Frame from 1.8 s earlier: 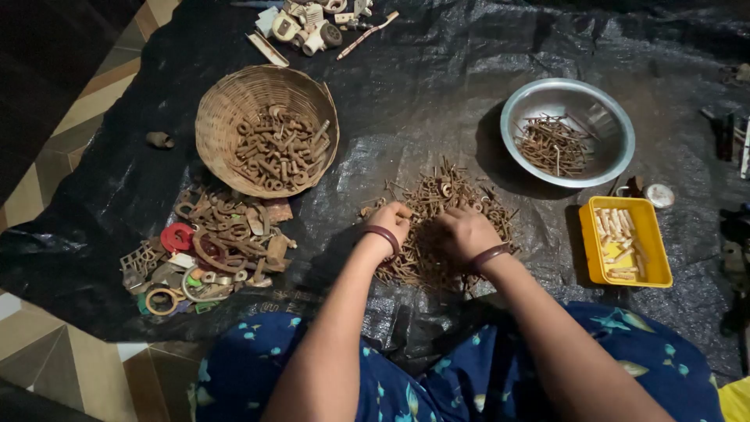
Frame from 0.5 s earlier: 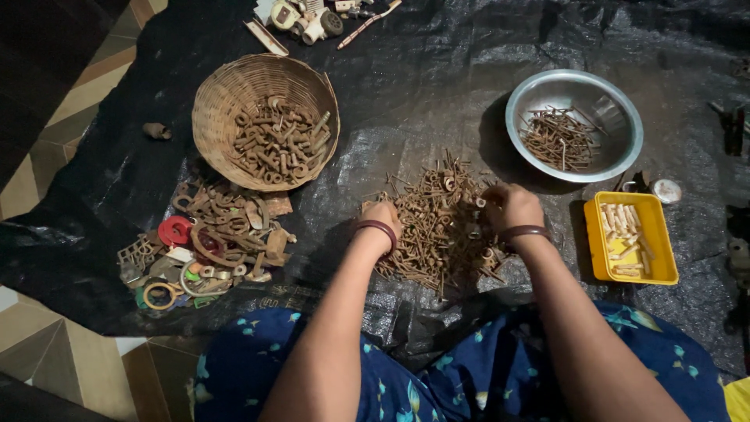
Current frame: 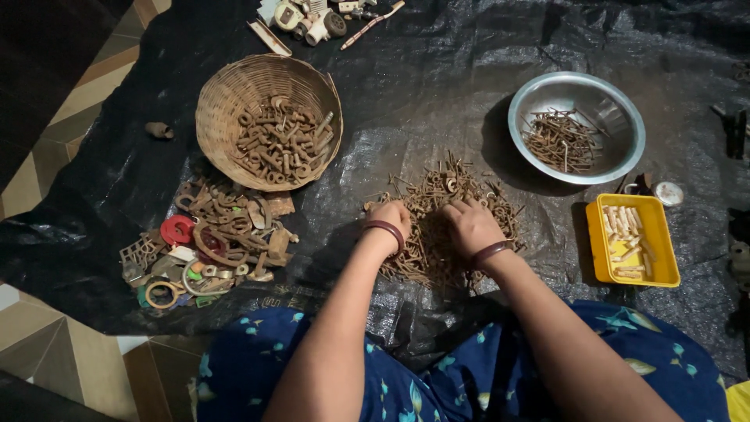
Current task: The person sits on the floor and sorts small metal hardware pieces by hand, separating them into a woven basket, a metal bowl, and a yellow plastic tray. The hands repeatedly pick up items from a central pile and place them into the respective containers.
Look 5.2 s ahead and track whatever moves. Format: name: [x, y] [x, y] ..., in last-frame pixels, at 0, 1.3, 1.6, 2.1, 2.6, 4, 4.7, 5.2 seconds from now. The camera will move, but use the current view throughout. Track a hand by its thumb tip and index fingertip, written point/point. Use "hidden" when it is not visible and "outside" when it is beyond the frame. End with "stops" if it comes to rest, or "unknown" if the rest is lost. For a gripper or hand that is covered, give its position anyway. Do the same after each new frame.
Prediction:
left hand: [405, 220]/[405, 220] [309, 142]/[268, 135] [320, 152]/[291, 121] [435, 222]/[439, 226] [321, 142]/[312, 133] [406, 196]/[412, 191] [423, 204]/[431, 212] [384, 182]/[387, 180]
right hand: [454, 220]/[445, 206] [448, 238]/[446, 224] [455, 217]/[455, 212] [447, 227]/[448, 216] [508, 194]/[509, 185] [423, 230]/[414, 219] [481, 212]/[487, 185] [415, 244]/[410, 231]

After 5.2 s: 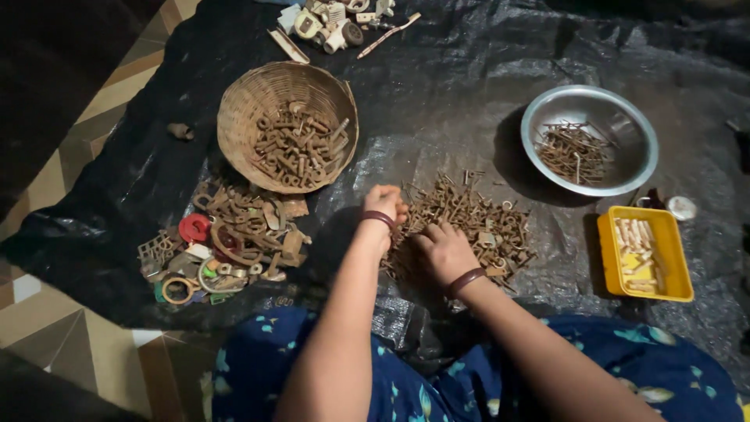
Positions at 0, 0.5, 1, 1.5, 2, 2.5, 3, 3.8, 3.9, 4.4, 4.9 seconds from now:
pile of rusty nails and screws: [459, 232] [453, 233] [453, 233] [453, 233] [453, 233] [459, 230] [455, 232] [452, 234] [452, 234] [452, 234] [449, 243]
left hand: [395, 191]/[397, 189] [406, 217]/[413, 225] [378, 177]/[387, 178] [428, 204]/[433, 208] [411, 200]/[415, 200] [430, 230]/[439, 222] [426, 224]/[428, 213] [407, 208]/[406, 198] [409, 224]/[407, 213] [387, 236]/[382, 226] [389, 233]/[388, 224]
right hand: [424, 252]/[420, 240] [441, 228]/[445, 214] [448, 229]/[453, 218] [457, 217]/[461, 203] [462, 224]/[456, 211] [426, 256]/[431, 238] [488, 218]/[491, 217] [477, 253]/[475, 242] [476, 265]/[478, 257] [415, 155]/[410, 144] [432, 228]/[435, 201]

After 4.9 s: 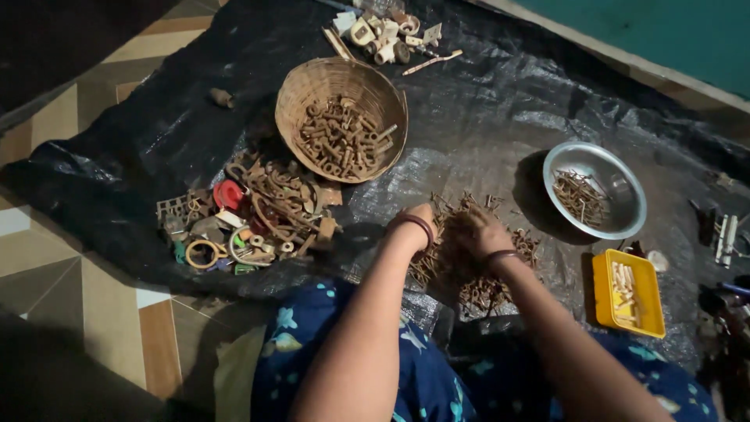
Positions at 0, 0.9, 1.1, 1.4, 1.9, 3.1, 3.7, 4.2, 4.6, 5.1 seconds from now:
left hand: [429, 229]/[426, 222] [436, 236]/[432, 225] [437, 234]/[433, 228] [437, 232]/[433, 226] [435, 234]/[429, 227] [425, 214]/[415, 202] [410, 209]/[404, 203] [415, 212]/[406, 210] stops
right hand: [458, 234]/[463, 211] [479, 218]/[475, 207] [472, 217]/[472, 203] [476, 222]/[474, 207] [480, 227]/[479, 219] [448, 175]/[446, 171] [471, 147]/[467, 138] [419, 280]/[413, 257] [454, 281]/[439, 253] [510, 247]/[511, 225]

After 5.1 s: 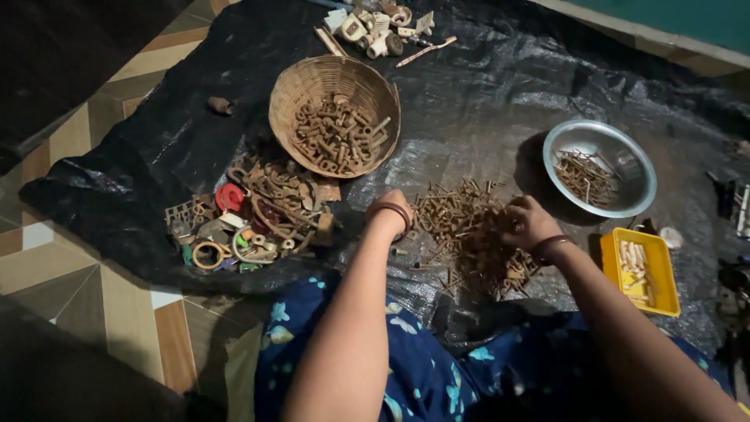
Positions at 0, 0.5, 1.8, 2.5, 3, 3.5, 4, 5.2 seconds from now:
pile of rusty nails and screws: [476, 236] [476, 229] [461, 212] [456, 219] stops
thin rusty nail: hidden hidden hidden hidden [530, 238] [558, 240] hidden hidden
left hand: [405, 208]/[399, 207] [418, 221]/[418, 220] [412, 219]/[410, 215] [412, 225]/[414, 222] [430, 235]/[434, 228] [432, 233]/[436, 229] [430, 232]/[432, 228] [425, 228]/[429, 225]
right hand: [504, 236]/[503, 213] [510, 254]/[531, 246] [442, 238]/[445, 200] [538, 246]/[522, 231] [536, 235]/[534, 231] [577, 228]/[572, 222] [537, 212]/[536, 204] [613, 203]/[610, 193]

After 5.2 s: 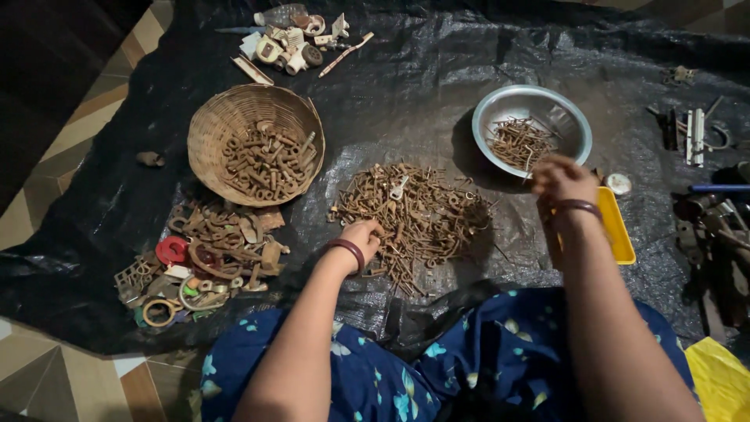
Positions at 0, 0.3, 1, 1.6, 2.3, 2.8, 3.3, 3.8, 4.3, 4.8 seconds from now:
pile of rusty nails and screws: [409, 220] [409, 220] [410, 215] [409, 219] [409, 219] [418, 221] [416, 215] [418, 218] [419, 222] [424, 221]
left hand: [373, 237]/[378, 232] [375, 238]/[378, 232] [375, 238]/[380, 232] [370, 227]/[374, 223] [355, 225]/[347, 219] [350, 225]/[344, 219] [344, 221]/[339, 219] [344, 222]/[338, 218] [335, 218]/[331, 214] [323, 212]/[322, 209]
right hand: [549, 170]/[546, 160] [485, 206]/[484, 198] [423, 226]/[414, 218] [413, 229]/[411, 221] [333, 136]/[329, 127] [376, 237]/[363, 216] [398, 244]/[390, 213] [439, 218]/[438, 201] [373, 266]/[359, 252] [358, 207]/[354, 179]

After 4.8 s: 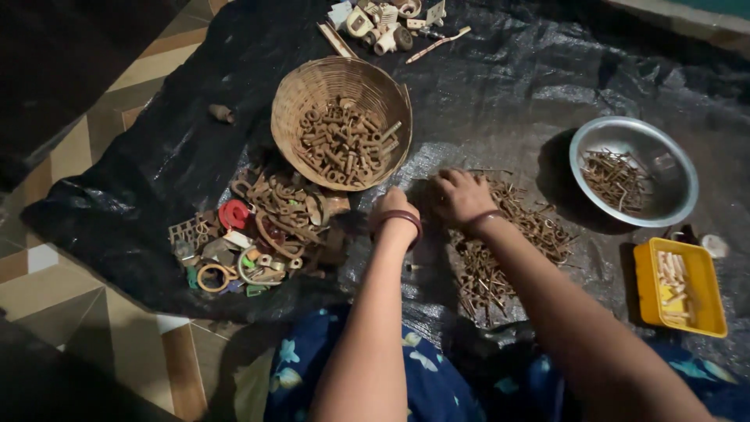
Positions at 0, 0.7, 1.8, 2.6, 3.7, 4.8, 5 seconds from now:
left hand: [403, 205]/[399, 201] [407, 205]/[404, 200] [422, 204]/[415, 202] [438, 221]/[440, 219] [436, 236]/[441, 238] [370, 172]/[351, 151] [427, 225]/[430, 212]
right hand: [434, 207]/[435, 177] [463, 224]/[459, 213] [416, 221]/[409, 186] [546, 241]/[549, 231] [487, 257]/[477, 235] [477, 263]/[481, 247] [478, 261]/[484, 250]

